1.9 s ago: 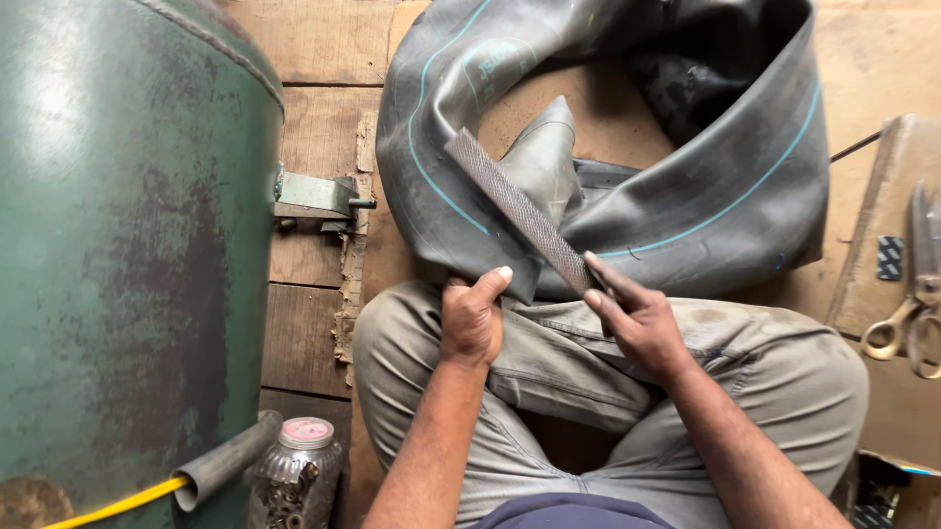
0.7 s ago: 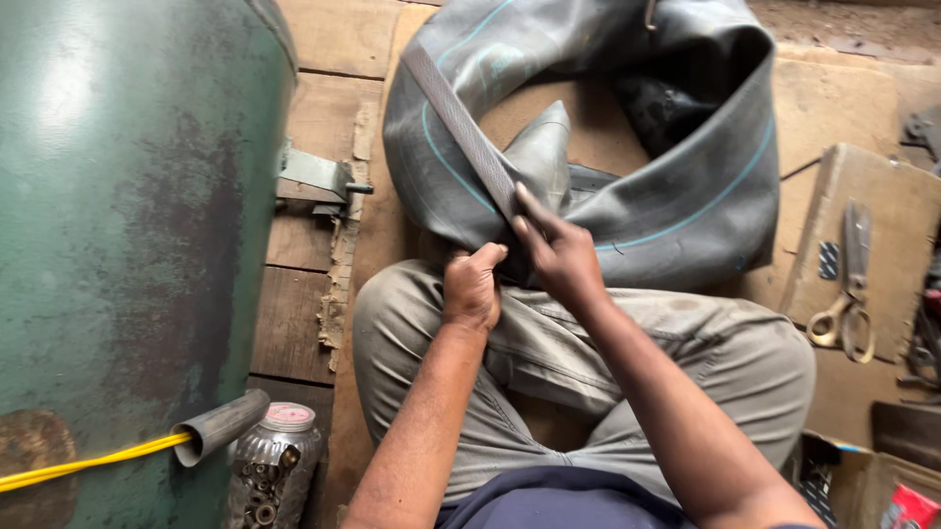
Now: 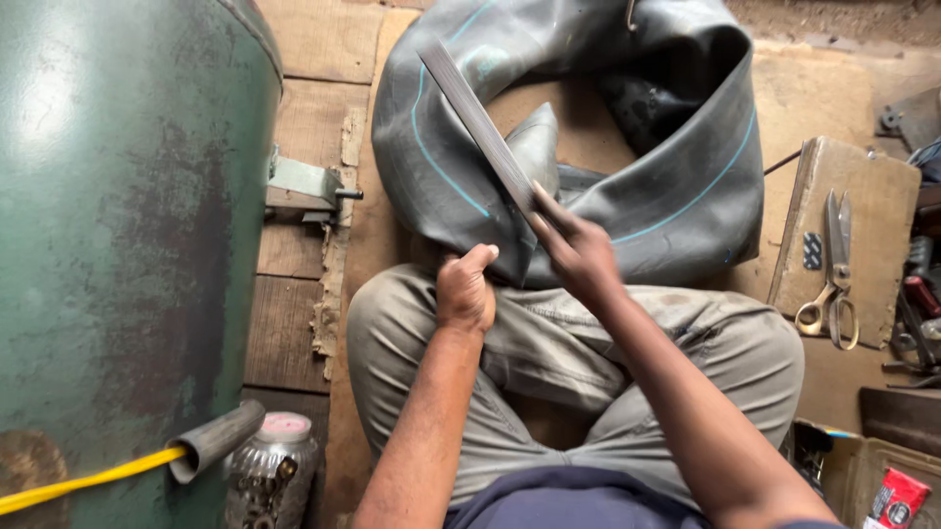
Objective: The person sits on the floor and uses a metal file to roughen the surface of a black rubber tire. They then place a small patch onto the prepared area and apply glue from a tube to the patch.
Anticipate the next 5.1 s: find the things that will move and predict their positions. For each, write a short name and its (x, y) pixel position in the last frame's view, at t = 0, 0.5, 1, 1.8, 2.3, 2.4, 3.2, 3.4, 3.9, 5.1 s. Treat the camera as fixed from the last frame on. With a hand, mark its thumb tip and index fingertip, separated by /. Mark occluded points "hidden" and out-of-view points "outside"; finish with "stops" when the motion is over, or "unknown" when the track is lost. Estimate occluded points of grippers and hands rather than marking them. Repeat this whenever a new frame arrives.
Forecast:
metal file: (482, 132) (456, 142) (489, 197) (481, 109) (486, 168) (492, 111) (542, 211) (539, 245) (554, 247) (548, 265)
left hand: (491, 251)/(490, 229) (487, 242)/(489, 232) (489, 242)/(490, 237) (503, 252)/(508, 250) (511, 256)/(516, 254) (513, 255)/(517, 254) (510, 261)/(512, 261) (514, 259)/(516, 262) (514, 257)/(516, 258) (493, 251)/(489, 251)
right hand: (535, 226)/(539, 193) (510, 225)/(513, 189) (543, 284)/(545, 251) (529, 213)/(534, 183) (536, 252)/(541, 218) (539, 210)/(548, 175) (596, 286)/(594, 268) (580, 323)/(582, 288) (608, 311)/(605, 276) (594, 323)/(594, 287)

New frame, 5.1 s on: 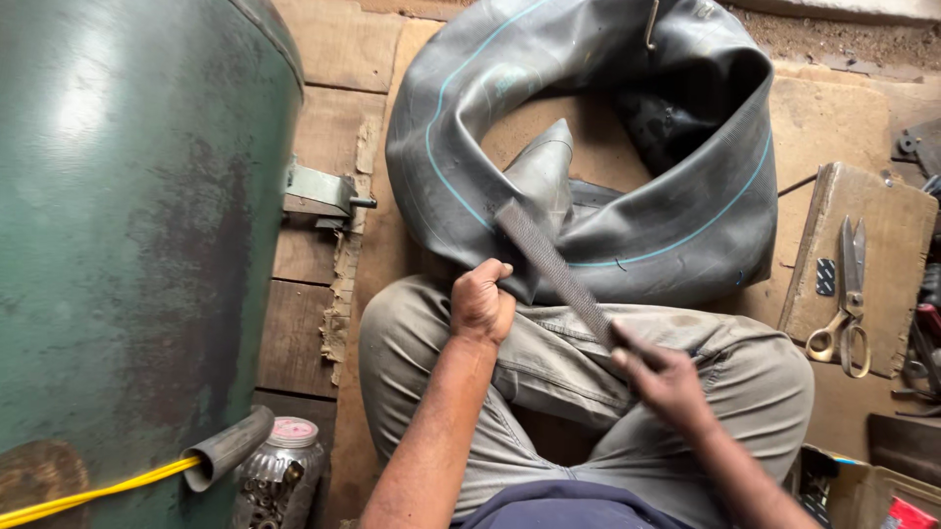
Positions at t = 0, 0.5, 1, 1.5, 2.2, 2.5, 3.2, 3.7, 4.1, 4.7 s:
metal file: (560, 279) (535, 155) (492, 141) (534, 241) (512, 204) (600, 116) (595, 201) (538, 226) (539, 220) (548, 269)
black rubber inner tube: (606, 232) (617, 218) (611, 216) (608, 224) (608, 225) (624, 201) (621, 220) (605, 231) stops
left hand: (505, 263)/(501, 263) (502, 257)/(500, 255) (509, 251)/(513, 240) (509, 251)/(507, 251) (511, 246)/(511, 248) (510, 242)/(515, 230) (478, 223)/(501, 217) (464, 241)/(486, 229) (526, 287)/(522, 273) (513, 274)/(513, 265)
right hand: (605, 339)/(606, 304) (579, 242)/(588, 209) (539, 219)/(548, 182) (581, 322)/(584, 286) (563, 284)/(565, 252) (610, 212)/(595, 203) (605, 282)/(598, 302) (576, 304)/(566, 315) (571, 305)/(565, 296) (600, 353)/(603, 317)

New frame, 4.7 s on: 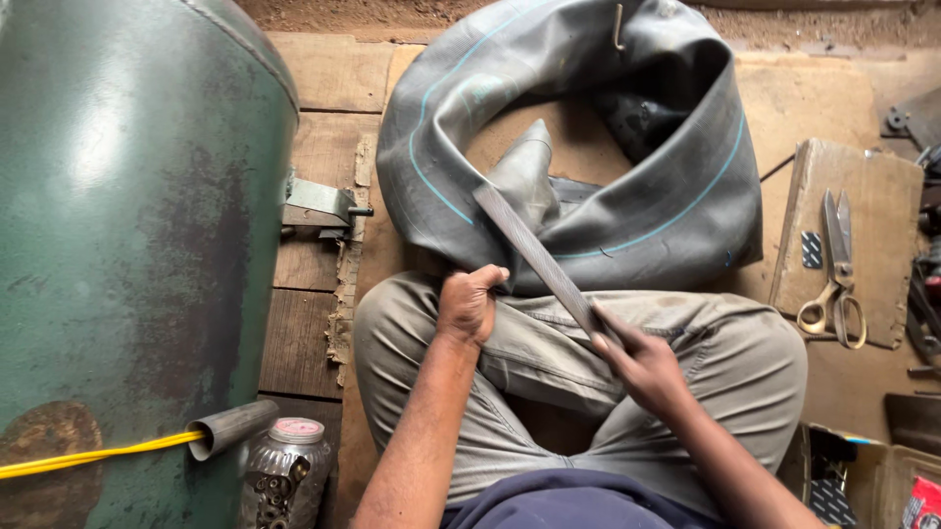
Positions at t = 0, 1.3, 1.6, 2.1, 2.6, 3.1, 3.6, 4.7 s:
metal file: (540, 264) (542, 275) (476, 145) (481, 193) (524, 251) (546, 254) (519, 191) (510, 124)
left hand: (503, 270)/(503, 261) (509, 272)/(507, 251) (513, 270)/(514, 254) (509, 266)/(508, 243) (516, 276)/(514, 278) (512, 273)/(511, 274) (504, 269)/(499, 267) (508, 266)/(507, 260)
right hand: (595, 343)/(598, 308) (589, 343)/(589, 307) (525, 238)/(530, 206) (533, 280)/(538, 245) (570, 327)/(571, 288) (595, 319)/(594, 281) (572, 273)/(575, 240) (544, 227)/(551, 196)

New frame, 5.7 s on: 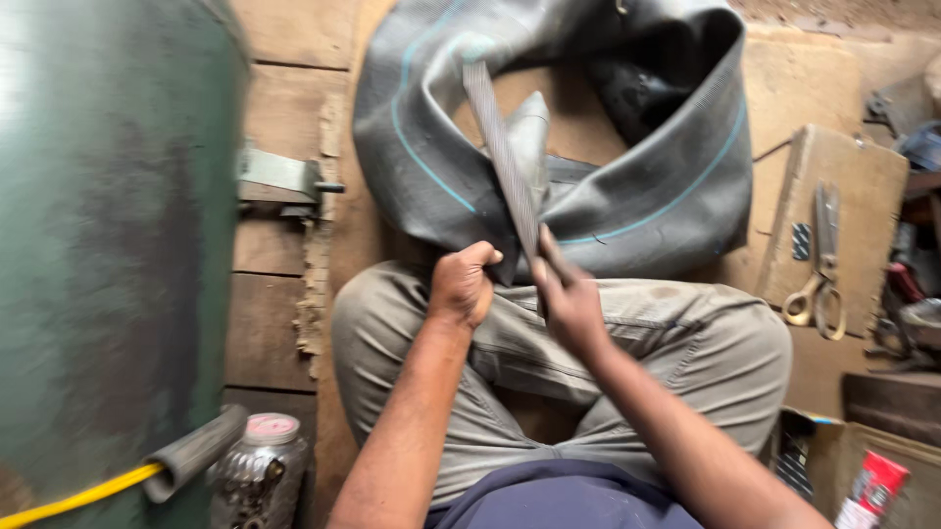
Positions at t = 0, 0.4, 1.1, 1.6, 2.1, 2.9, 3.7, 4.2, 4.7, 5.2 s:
metal file: (504, 162) (535, 235) (510, 183) (557, 229) (542, 240) (494, 186) (458, 88) (465, 158) (519, 227) (542, 231)
black rubber inner tube: (581, 206) (581, 201) (583, 203) (585, 200) (580, 203) (581, 205) (598, 193) (583, 204) stops
left hand: (497, 249)/(495, 246) (493, 247)/(491, 246) (472, 221)/(472, 211) (473, 233)/(472, 219) (474, 233)/(469, 223) (490, 241)/(489, 236) (477, 238)/(476, 233) stops
right hand: (539, 267)/(544, 232) (576, 312)/(580, 278) (557, 267)/(560, 233) (609, 313)/(609, 273) (601, 315)/(602, 273) (551, 268)/(552, 233) (520, 185)/(524, 149) (527, 237)/(527, 201) (580, 305)/(577, 269) (603, 294)/(597, 258)

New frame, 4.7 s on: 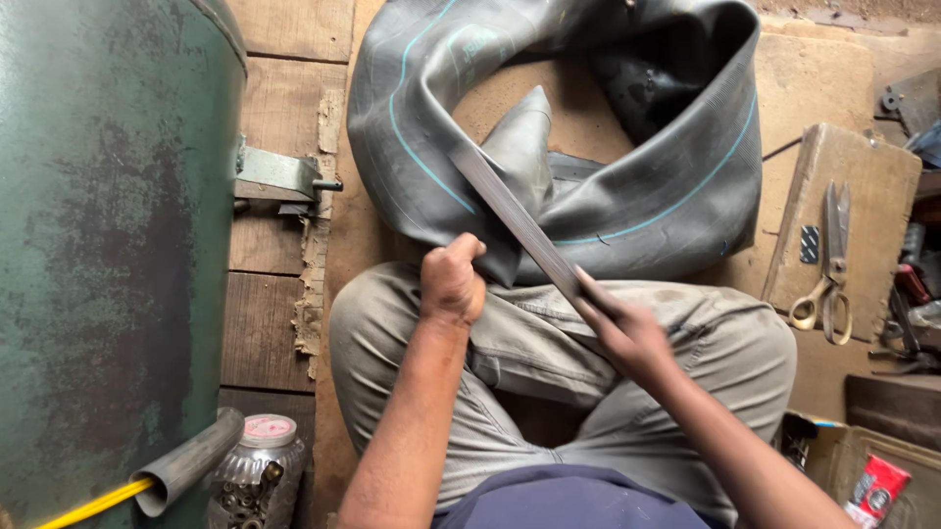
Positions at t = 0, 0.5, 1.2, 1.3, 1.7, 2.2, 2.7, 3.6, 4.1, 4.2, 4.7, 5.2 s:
metal file: (520, 226) (544, 231) (543, 234) (500, 177) (546, 220) (498, 124) (459, 82) (678, 148) (556, 160) (536, 198) (452, 144) (492, 209)
black rubber inner tube: (584, 207) (584, 205) (584, 204) (583, 205) (586, 204) (594, 193) (607, 187) (587, 196) (600, 202) (595, 201) (584, 205) (582, 205)
left hand: (478, 243)/(476, 246) (475, 236)/(477, 239) (481, 231)/(478, 232) (483, 227)/(478, 231) (482, 236)/(477, 233) (476, 237)/(471, 232) (480, 231)/(479, 231) (479, 209)/(481, 211) (479, 219)/(479, 222) (478, 220)/(477, 222) (478, 226)/(485, 220) (482, 227)/(484, 228)
right hand: (582, 307)/(579, 270) (605, 296)/(600, 260) (605, 306)/(600, 274) (559, 268)/(563, 233) (599, 292)/(598, 257) (563, 218)/(565, 186) (525, 185)/(528, 151) (638, 228)/(597, 230) (587, 257)/(569, 254) (583, 281)/(578, 248) (510, 236)/(513, 197) (550, 293)/(551, 258)

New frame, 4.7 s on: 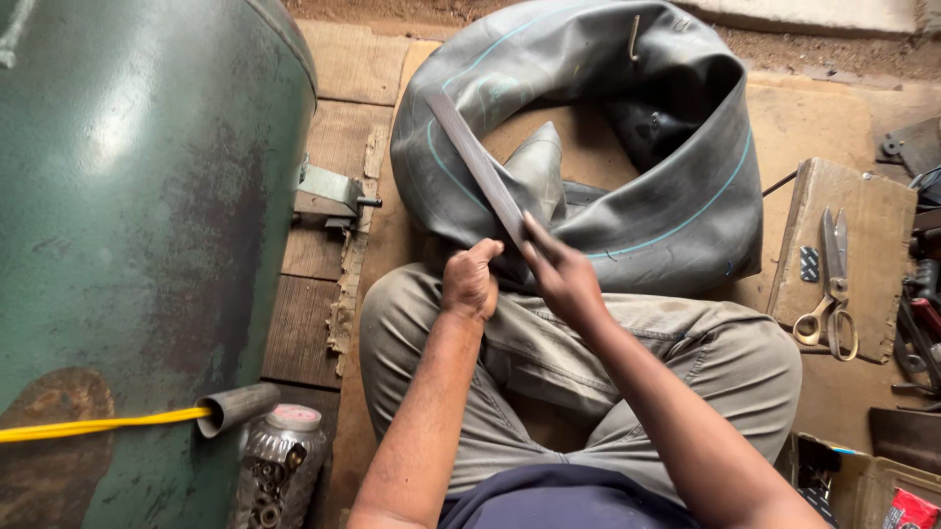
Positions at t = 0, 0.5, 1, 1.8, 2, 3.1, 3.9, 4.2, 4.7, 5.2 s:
metal file: (479, 169) (509, 228) (540, 262) (495, 183) (484, 123) (461, 135) (579, 236) (578, 233) (580, 245) (580, 245)
black rubber inner tube: (595, 228) (594, 228) (595, 227) (597, 223) (615, 212) (603, 214) (606, 213) (610, 226) (601, 227) (603, 221)
left hand: (499, 243)/(506, 239) (503, 246)/(505, 246) (504, 249)/(504, 247) (500, 250)/(496, 255) (497, 254)/(494, 253) (466, 226)/(496, 220) (456, 243)/(468, 237) (446, 260)/(458, 252) (450, 226)/(460, 220) (460, 206)/(481, 205)
right hand: (527, 250)/(531, 217) (564, 308)/(565, 276) (593, 331)/(594, 299) (557, 262)/(557, 230) (545, 214)/(545, 185) (532, 223)/(531, 192) (578, 312)/(603, 316) (566, 301)/(595, 321) (753, 259)/(781, 262) (749, 263)/(790, 261)

